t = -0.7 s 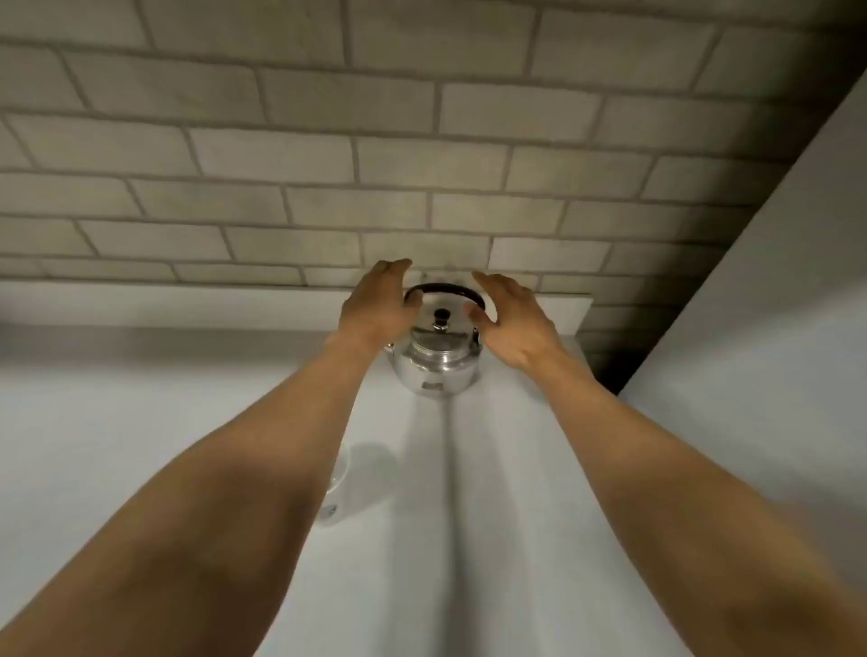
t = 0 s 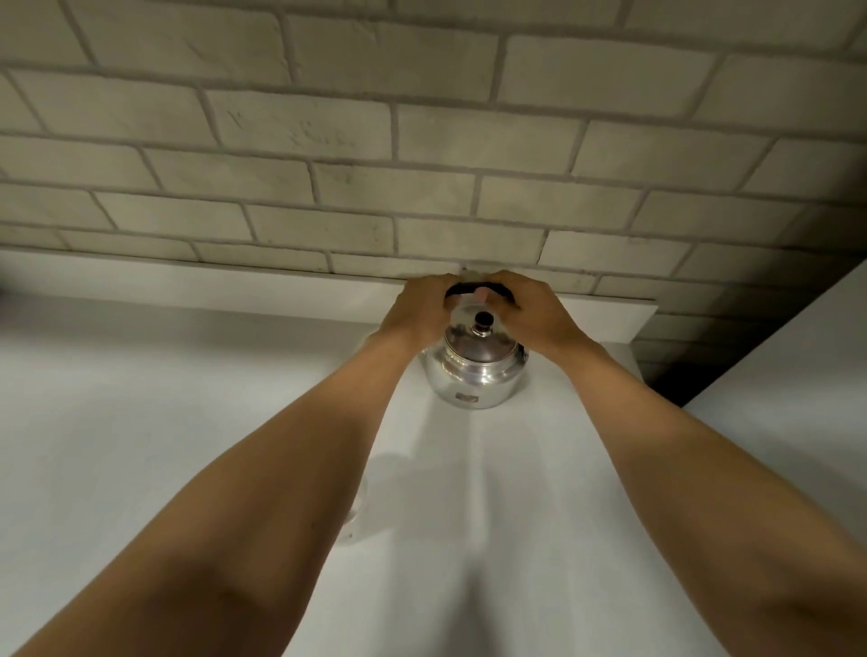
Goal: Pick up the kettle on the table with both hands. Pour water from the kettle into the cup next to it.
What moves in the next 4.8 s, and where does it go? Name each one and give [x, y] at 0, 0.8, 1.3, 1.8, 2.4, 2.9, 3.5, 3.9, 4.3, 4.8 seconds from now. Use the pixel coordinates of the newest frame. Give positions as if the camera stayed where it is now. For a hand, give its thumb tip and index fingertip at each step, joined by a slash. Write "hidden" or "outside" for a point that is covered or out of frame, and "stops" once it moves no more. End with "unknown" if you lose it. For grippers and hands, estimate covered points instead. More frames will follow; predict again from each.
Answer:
silver kettle with black handle: [477, 354] [519, 522] [505, 558] [478, 514] [479, 511] [495, 511] [503, 511] [505, 512] [505, 507] [503, 503]
left hand: [453, 294]/[463, 288] [512, 545]/[491, 450] [503, 588]/[472, 487] [470, 522]/[433, 443] [466, 520]/[426, 445] [473, 522]/[436, 443] [475, 514]/[433, 433] [470, 509]/[431, 434] [465, 504]/[434, 428] [464, 501]/[433, 428]
right hand: [481, 291]/[473, 288] [514, 413]/[513, 406] [456, 467]/[463, 442] [342, 440]/[367, 410] [296, 464]/[337, 418] [304, 448]/[334, 418] [294, 443]/[336, 406] [293, 439]/[338, 402] [288, 435]/[332, 397] [283, 435]/[326, 398]

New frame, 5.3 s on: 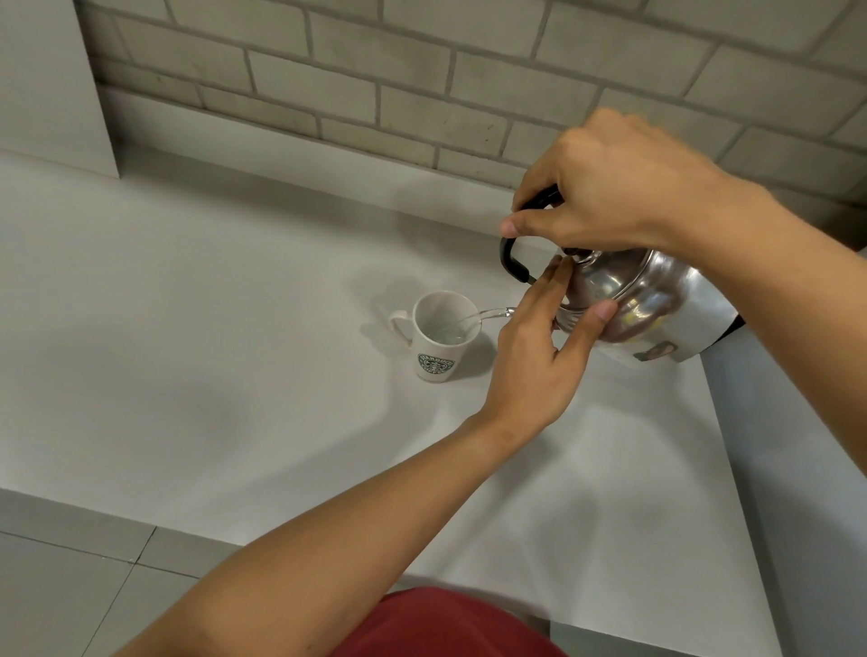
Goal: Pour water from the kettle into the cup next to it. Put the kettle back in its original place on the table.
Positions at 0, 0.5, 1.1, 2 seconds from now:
silver kettle with black handle: [635, 293] [597, 322] [617, 341] [581, 261]
left hand: [599, 298]/[573, 256] [586, 331]/[560, 281] [586, 294]/[571, 263] [561, 208]/[560, 203]
right hand: [493, 216]/[510, 208] [547, 224]/[550, 219] [652, 255]/[654, 245] [641, 215]/[629, 201]

